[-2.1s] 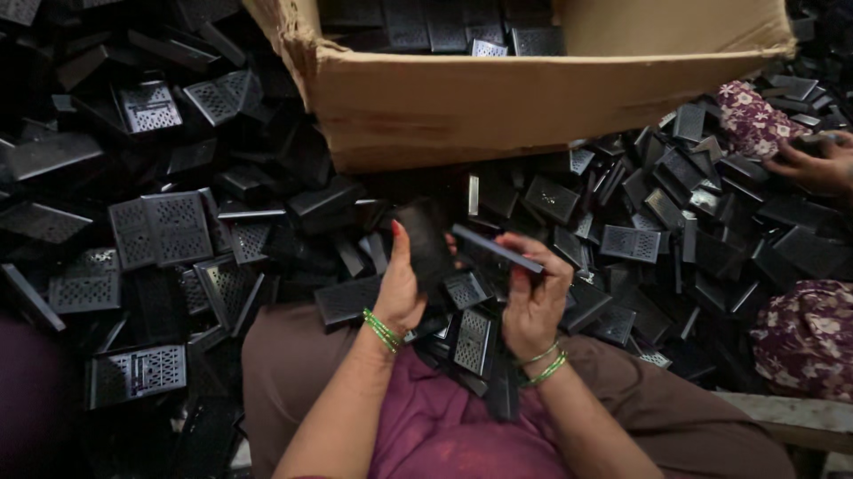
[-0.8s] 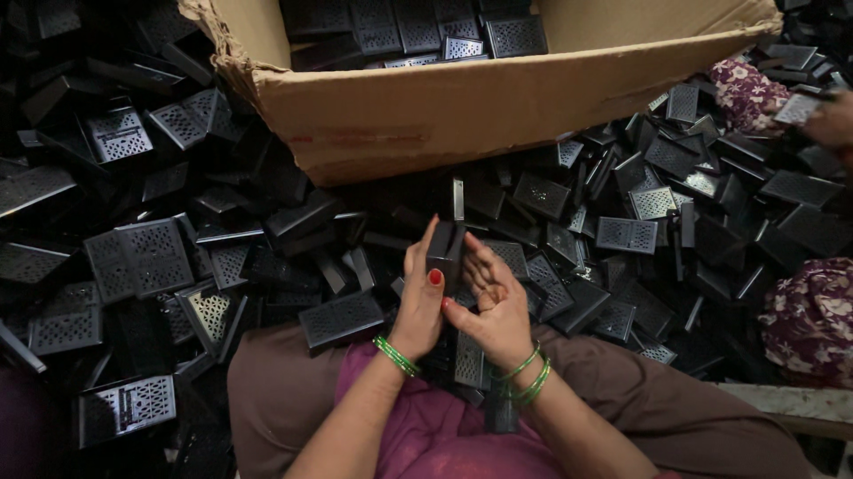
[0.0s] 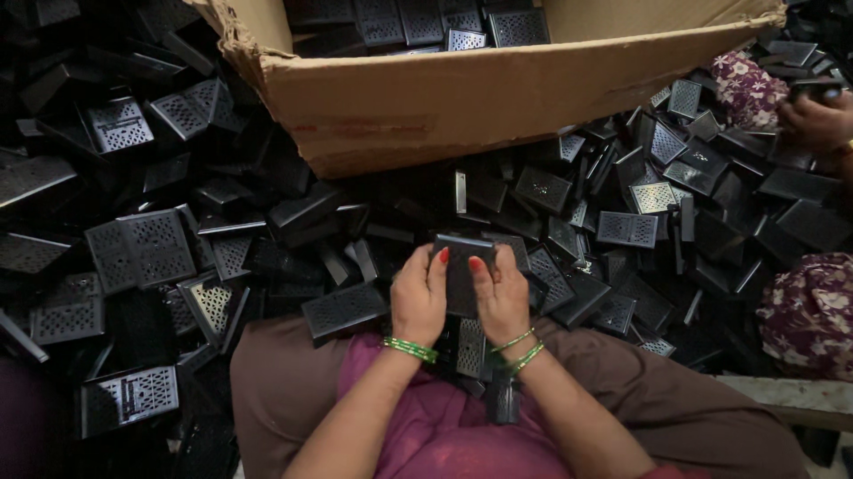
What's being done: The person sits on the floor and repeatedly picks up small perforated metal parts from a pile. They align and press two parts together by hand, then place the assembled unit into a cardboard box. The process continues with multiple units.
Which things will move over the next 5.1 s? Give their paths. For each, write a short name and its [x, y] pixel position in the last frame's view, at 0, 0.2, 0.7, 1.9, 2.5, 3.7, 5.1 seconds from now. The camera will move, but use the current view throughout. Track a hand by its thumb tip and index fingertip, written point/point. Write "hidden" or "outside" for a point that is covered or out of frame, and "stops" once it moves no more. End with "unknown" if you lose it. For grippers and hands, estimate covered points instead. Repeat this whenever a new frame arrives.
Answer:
black perforated metal case half: [461, 273] [488, 247] hidden hidden hidden hidden hidden
black perforated metal cover: [464, 269] [491, 242] hidden hidden hidden hidden hidden
black perforated metal case half: [344, 310] [344, 310] [353, 302] [447, 240] [444, 238] [441, 250] [444, 253]
black perforated metal cover: hidden hidden hidden [458, 241] [453, 239] [453, 251] [443, 251]
left hand: [442, 252]/[440, 245] [420, 246]/[418, 244] [371, 331]/[329, 293] [453, 296]/[445, 233] [451, 300]/[442, 235] [446, 299]/[443, 239] [416, 246]/[418, 261]
right hand: [473, 257]/[482, 254] [510, 244]/[521, 233] [673, 27]/outside [454, 269]/[464, 217] [448, 275]/[459, 217] [449, 287]/[457, 223] [463, 239]/[464, 235]

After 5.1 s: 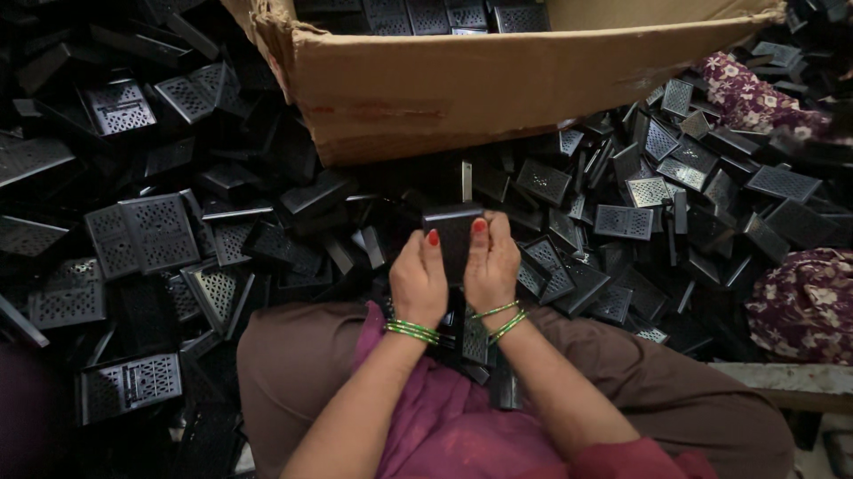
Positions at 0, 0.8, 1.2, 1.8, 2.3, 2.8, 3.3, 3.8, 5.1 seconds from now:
black perforated metal case half: [453, 239] [487, 239] [486, 240] [484, 251] [467, 246] [460, 242] [465, 236] [464, 241] [459, 227]
black perforated metal cover: [456, 236] [492, 240] [491, 241] [489, 253] [473, 248] [466, 243] [470, 239] [470, 244] [474, 236]
left hand: [429, 230]/[429, 246] [484, 266]/[469, 245] [485, 271]/[464, 251] [480, 279]/[466, 232] [460, 281]/[456, 238] [471, 281]/[466, 241] [466, 271]/[451, 237] [453, 258]/[456, 229] [451, 257]/[441, 223]
right hand: [478, 223]/[477, 220] [531, 213]/[510, 231] [529, 210]/[504, 211] [516, 199]/[483, 218] [475, 258]/[474, 203] [469, 240]/[484, 202] [471, 238]/[485, 197] [470, 243]/[479, 195] [474, 230]/[484, 191]

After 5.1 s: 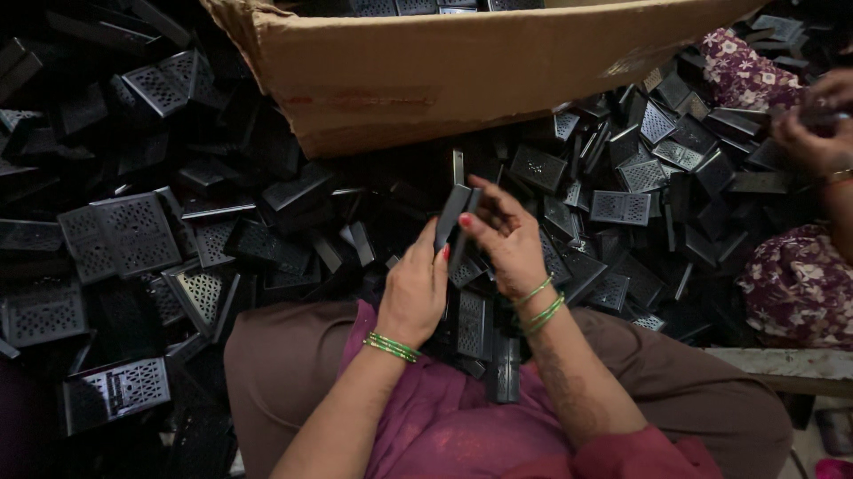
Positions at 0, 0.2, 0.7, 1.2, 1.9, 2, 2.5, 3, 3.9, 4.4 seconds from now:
black perforated metal case half: [450, 221] [442, 218] [447, 233] [383, 233] [374, 234] [380, 226] hidden hidden hidden hidden
black perforated metal cover: [467, 229] [515, 233] [626, 265] hidden hidden hidden hidden hidden hidden hidden
black perforated metal cover: hidden hidden hidden hidden hidden [588, 344] [451, 251] [530, 238] [406, 263] [419, 272]
left hand: [443, 252]/[431, 217] [420, 235]/[417, 213] [430, 250]/[422, 225] [401, 258]/[350, 211] [367, 236]/[352, 213] [354, 226]/[346, 203] [377, 214]/[373, 202] [407, 246]/[377, 238] [355, 217]/[400, 225] [361, 220]/[426, 225]
right hand: [466, 224]/[476, 182] [546, 211]/[533, 188] [627, 278]/[640, 258] [618, 304]/[636, 288] [661, 339]/[666, 304] [613, 321]/[587, 287] [471, 204]/[453, 201] [570, 199]/[525, 198] [422, 219]/[434, 195] [438, 211]/[450, 190]

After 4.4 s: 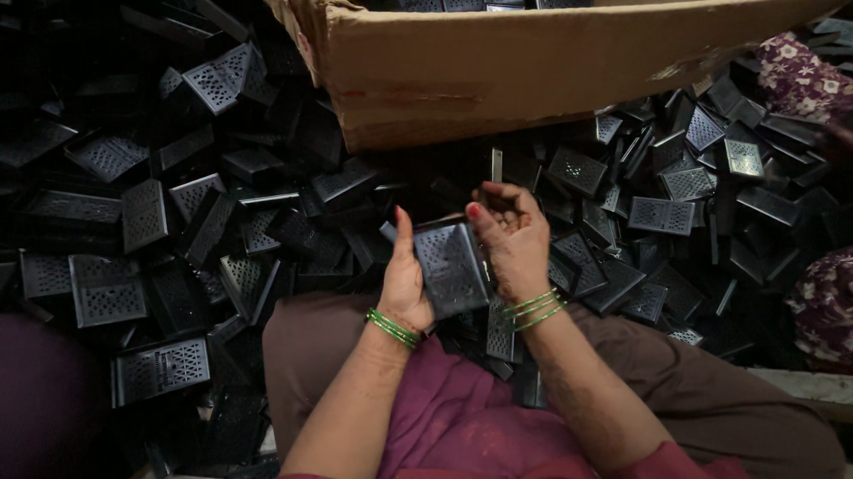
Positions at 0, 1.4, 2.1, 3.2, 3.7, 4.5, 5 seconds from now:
black perforated metal cover: [453, 267] [446, 235] [446, 240] [430, 250] [422, 250] [440, 253] [470, 218]
black perforated metal case half: [441, 266] [432, 231] [431, 235] [415, 249] [410, 250] [436, 255] [468, 223]
left hand: [398, 212]/[463, 220] [404, 236]/[430, 207] [399, 240]/[428, 207] [384, 263]/[415, 218] [382, 265]/[407, 221] [396, 220]/[435, 210] [415, 209]/[411, 213]
right hand: [476, 206]/[489, 186] [427, 265]/[451, 216] [428, 276]/[461, 211] [414, 291]/[448, 237] [414, 292]/[435, 255] [463, 227]/[462, 225] [506, 220]/[520, 203]

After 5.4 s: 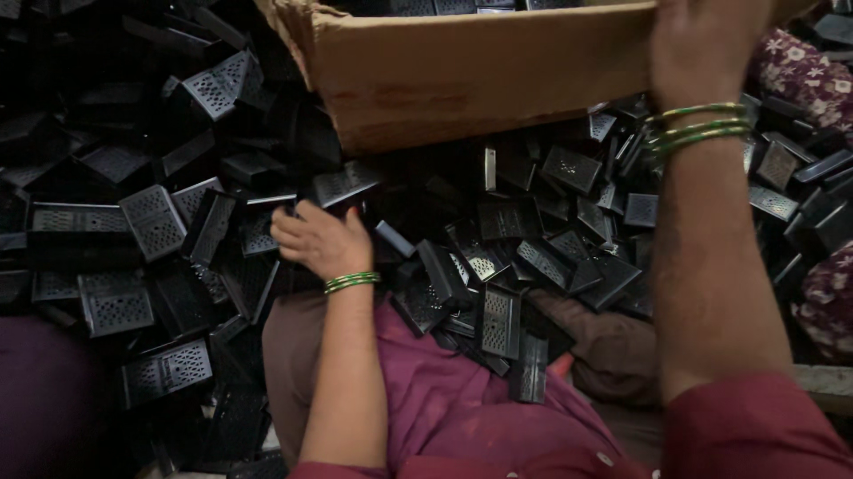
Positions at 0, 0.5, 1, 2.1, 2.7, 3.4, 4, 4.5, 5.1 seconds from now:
black perforated metal case half: [344, 185] [357, 195] [371, 227] [425, 242] [417, 228] [420, 223] [445, 226] hidden hidden
black perforated metal cover: hidden hidden [492, 280] [456, 231] [428, 227] [429, 222] [447, 222] hidden hidden
black perforated metal case half: hidden hidden hidden [363, 182] [363, 182] [363, 182] [363, 182] [370, 184] [419, 183]
left hand: [355, 210]/[308, 207] [368, 196]/[324, 170] [303, 191]/[366, 183] [377, 201]/[437, 200] [372, 207]/[416, 187] [398, 207]/[420, 195] [434, 207]/[425, 208] [395, 183]/[354, 171] [391, 206]/[417, 176]
right hand: outside [541, 232]/[557, 209] [492, 295]/[486, 260] [458, 220]/[455, 198] [419, 254]/[446, 202] [415, 253]/[435, 199] [459, 223]/[472, 229] outside [592, 176]/[611, 143]

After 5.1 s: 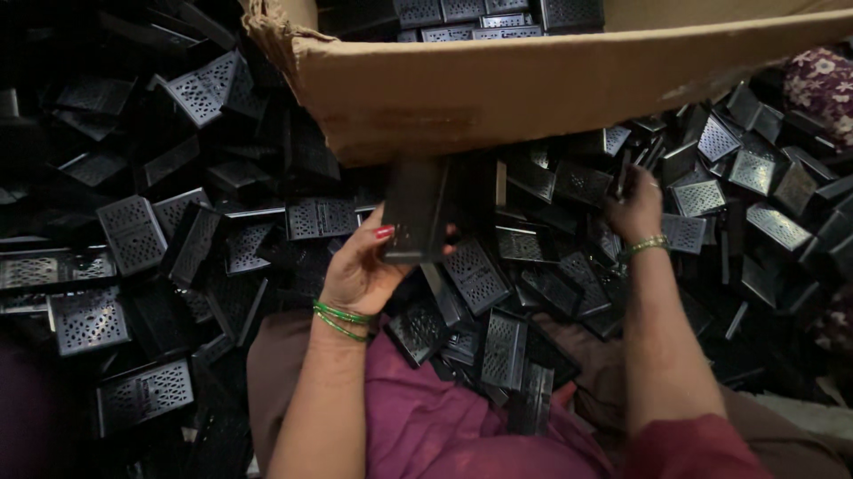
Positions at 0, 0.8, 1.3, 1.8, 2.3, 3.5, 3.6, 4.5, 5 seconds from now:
black perforated metal case half: [416, 210] [384, 209] [389, 212] [392, 212] [386, 220] [396, 220] [403, 218] [424, 239] [445, 245]
black perforated metal cover: hidden hidden hidden [692, 190] [507, 238] hidden hidden hidden hidden
black perforated metal cover: hidden hidden hidden hidden hidden [560, 208] [544, 208] [445, 237] [452, 242]
left hand: [384, 234]/[414, 200] [342, 199]/[390, 184] [357, 203]/[395, 189] [362, 202]/[398, 191] [351, 206]/[394, 195] [361, 204]/[412, 200] [365, 205]/[416, 196] [404, 233]/[426, 195] [429, 233]/[428, 213]
right hand: [600, 190]/[622, 157] [626, 191]/[628, 173] [623, 158]/[631, 141] [675, 187]/[692, 174] [505, 270]/[526, 223] [536, 233]/[561, 208] [541, 241]/[560, 205] [444, 276]/[458, 221] [461, 254]/[474, 222]

